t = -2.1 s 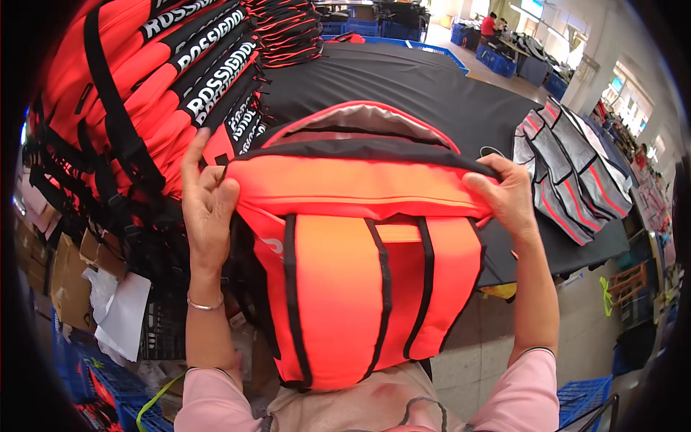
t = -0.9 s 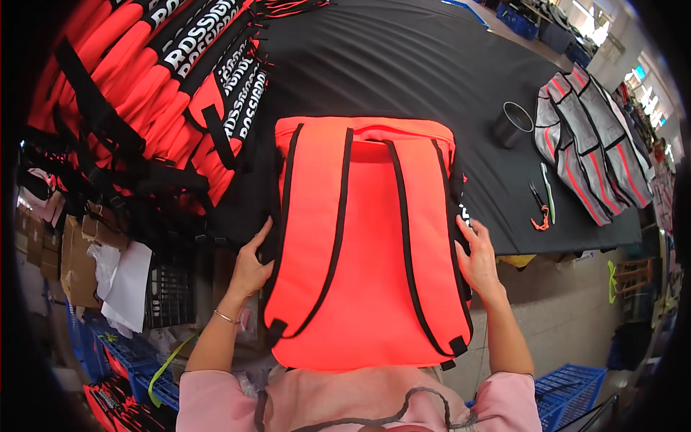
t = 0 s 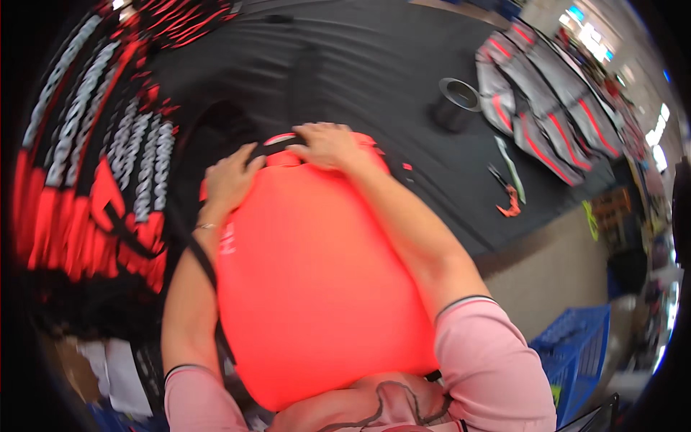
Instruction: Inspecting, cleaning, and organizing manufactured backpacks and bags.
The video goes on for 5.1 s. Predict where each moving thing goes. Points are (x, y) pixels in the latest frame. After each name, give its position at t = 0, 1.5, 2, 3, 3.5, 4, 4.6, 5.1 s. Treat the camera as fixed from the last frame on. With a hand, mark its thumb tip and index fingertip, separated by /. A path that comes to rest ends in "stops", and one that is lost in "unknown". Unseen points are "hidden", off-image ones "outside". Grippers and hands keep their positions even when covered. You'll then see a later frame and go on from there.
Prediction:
neon red backpack with black trim: (318, 270) (323, 290) (321, 291) (317, 283) (319, 281) (325, 280) (323, 286) (326, 279)
black thread snips with orange cord: (500, 179) (390, 159) (391, 165) (320, 176) (378, 149) (377, 144) (378, 143) (372, 140)
left hand: (261, 160)/(252, 145) (346, 230)/(335, 206) (316, 182)/(312, 179) (303, 182)/(299, 184) (373, 238)/(360, 213) (355, 212)/(351, 200) (352, 196)/(348, 196) (339, 197)/(334, 196)
right hand: (290, 149)/(301, 129) (371, 160)/(386, 149) (377, 163)/(387, 158) (328, 178)/(326, 167) (352, 166)/(368, 144) (360, 166)/(369, 155) (361, 163)/(369, 156) (361, 156)/(367, 136)

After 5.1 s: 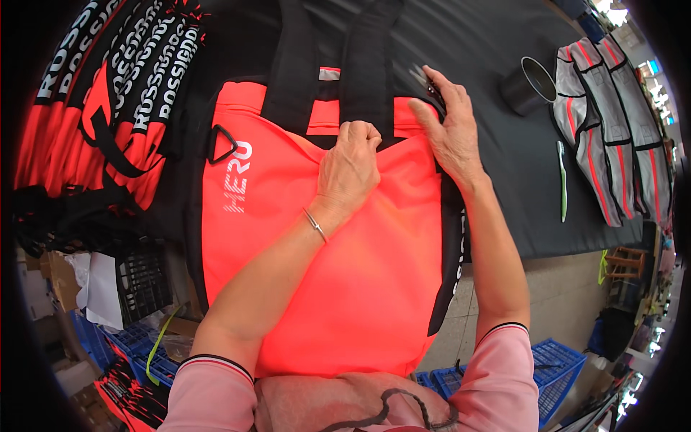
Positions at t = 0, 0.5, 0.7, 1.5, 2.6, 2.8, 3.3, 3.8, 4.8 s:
neon red backpack with black trim: (329, 232) (329, 232) (328, 234) (317, 238) (317, 233) (317, 233) (316, 230) (317, 233) (314, 228)
black thread snips with orange cord: (430, 86) (394, 133) (395, 131) (373, 83) (340, 104) (337, 112) (343, 112) (321, 129) (326, 114)
left hand: (372, 141)/(367, 138) (372, 140)/(368, 138) (374, 140)/(368, 137) (279, 193)/(264, 196) (287, 131)/(285, 128) (290, 132)/(289, 128) (298, 131)/(295, 130) (292, 129)/(290, 130) (265, 116)/(261, 92)
right hand: (411, 100)/(425, 80) (400, 134)/(411, 122) (401, 136)/(411, 126) (362, 87)/(370, 87) (335, 111)/(350, 99) (333, 117)/(348, 106) (332, 115)/(352, 112) (319, 135)/(335, 124) (320, 119)/(336, 114)

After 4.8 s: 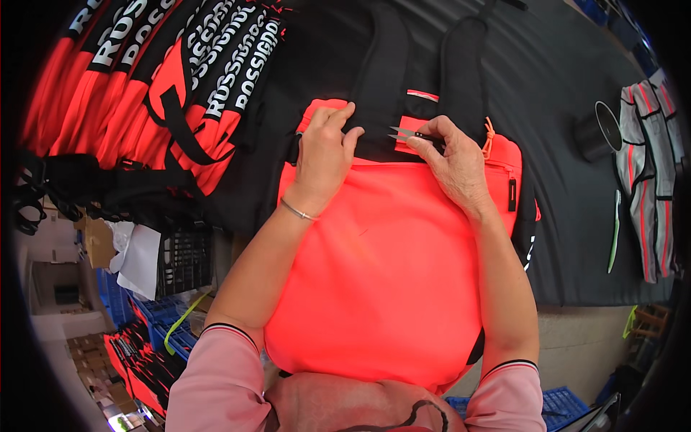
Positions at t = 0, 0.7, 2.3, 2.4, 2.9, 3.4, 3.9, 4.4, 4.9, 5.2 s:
neon red backpack with black trim: (387, 246) (384, 240) (377, 238) (376, 237) (373, 237) (369, 243) stops
black thread snips with orange cord: (415, 135) (375, 122) (366, 111) (364, 111) (352, 115) (382, 101) (378, 110) (374, 112) (378, 109) (353, 140)
left hand: (351, 125)/(350, 100) (340, 113)/(336, 116) (332, 114)/(327, 112) (330, 113)/(325, 112) (332, 115)/(327, 113) (332, 150)/(329, 138) (329, 142)/(329, 138) (327, 198)/(319, 200) (336, 196)/(338, 175) (346, 196)/(340, 178)
right hand: (409, 140)/(423, 136) (372, 127)/(392, 120) (365, 118)/(381, 110) (364, 117)/(380, 109) (351, 121)/(366, 113) (377, 107)/(394, 105) (371, 113)/(391, 111) (368, 116)/(387, 115) (370, 115)/(386, 113) (352, 147)/(368, 133)

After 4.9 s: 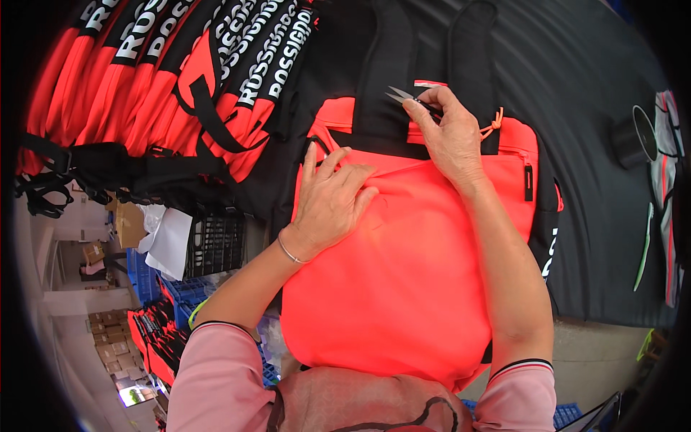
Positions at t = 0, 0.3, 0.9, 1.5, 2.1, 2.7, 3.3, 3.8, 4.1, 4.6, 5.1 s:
neon red backpack with black trim: (402, 240) (398, 237) (408, 252) (407, 248) (420, 240) (424, 231) (400, 252) (394, 298) (392, 295) (387, 297) (388, 291)
black thread snips with orange cord: (413, 100) (387, 132) (540, 110) (558, 157) (586, 138) (521, 85) (493, 187) (517, 266) (458, 296) (435, 350) (434, 349)
left hand: (368, 188)/(372, 167) (379, 188)/(374, 170) (424, 314)/(452, 265) (403, 327)/(429, 287) (292, 221)/(277, 195) (406, 96)/(406, 78) outside (428, 318)/(441, 291) (404, 330)/(411, 317) (406, 333)/(412, 324) (402, 333)/(411, 326)
right hand: (405, 107)/(422, 105) (386, 139)/(403, 125) (520, 117)/(543, 102) (551, 149)/(555, 147) (570, 130)/(565, 138) (511, 87)/(520, 98) (472, 171)/(473, 170) (470, 264)/(468, 268) (466, 313)/(457, 289) (429, 356)/(448, 353) (430, 356)/(446, 354)

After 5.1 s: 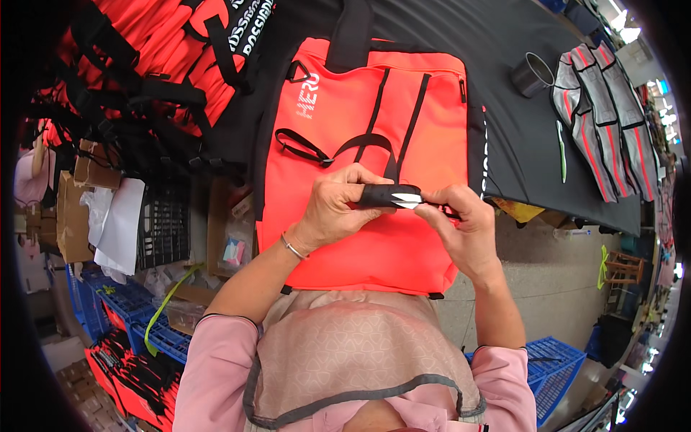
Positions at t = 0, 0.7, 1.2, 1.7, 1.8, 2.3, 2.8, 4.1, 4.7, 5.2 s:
neon red backpack with black trim: (369, 164) (371, 189) (367, 186) (371, 178) (369, 180) (368, 182) (367, 183) (363, 184) (359, 187) (357, 187)
black thread snips with orange cord: (421, 202) (420, 256) (427, 247) (434, 204) (427, 208) (391, 234) (387, 215) (429, 244) (407, 249) (386, 225)
left hand: (386, 212)/(394, 194) (340, 280)/(342, 290) (379, 277)/(381, 251) (383, 259)/(385, 252) (371, 237)/(382, 244) (370, 238)/(384, 245) (361, 231)/(383, 238) (378, 263)/(376, 247) (374, 228)/(374, 243) (372, 232)/(371, 240)
right hand: (420, 208)/(432, 205) (409, 259)/(413, 268) (401, 245)/(401, 249) (405, 205)/(409, 209) (409, 205)/(413, 201) (376, 242)/(388, 236) (371, 232)/(386, 236) (425, 253)/(435, 235) (414, 248)/(411, 241) (409, 245)/(400, 243)

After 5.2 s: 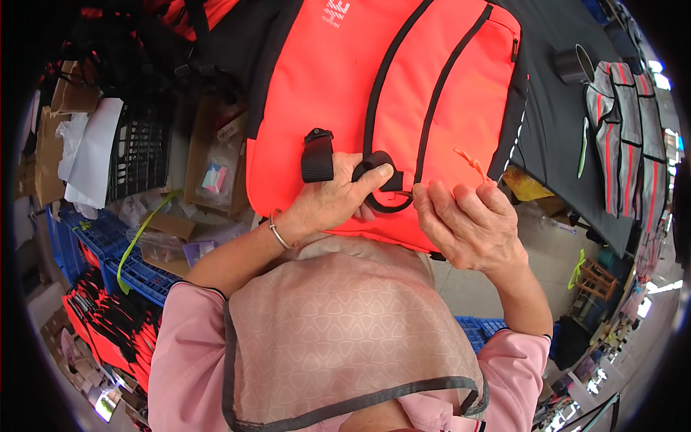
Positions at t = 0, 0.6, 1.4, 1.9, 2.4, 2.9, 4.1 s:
neon red backpack with black trim: (380, 117) (381, 121) (398, 99) stops
black thread snips with orange cord: (409, 168) (386, 138) (463, 178) (480, 175) (480, 176) (472, 171) (487, 152)
left hand: (392, 173)/(384, 182) (347, 170)/(321, 126) (417, 113)/(396, 113) (450, 128)/(430, 127) (448, 133)/(430, 133) (439, 136)/(420, 136) (434, 194)/(431, 164)
right hand: (434, 197)/(428, 193) (372, 145)/(384, 119) (437, 182)/(467, 156) (470, 177)/(496, 168) (474, 183)/(497, 173) (468, 179)/(488, 166) (463, 146)/(459, 154)

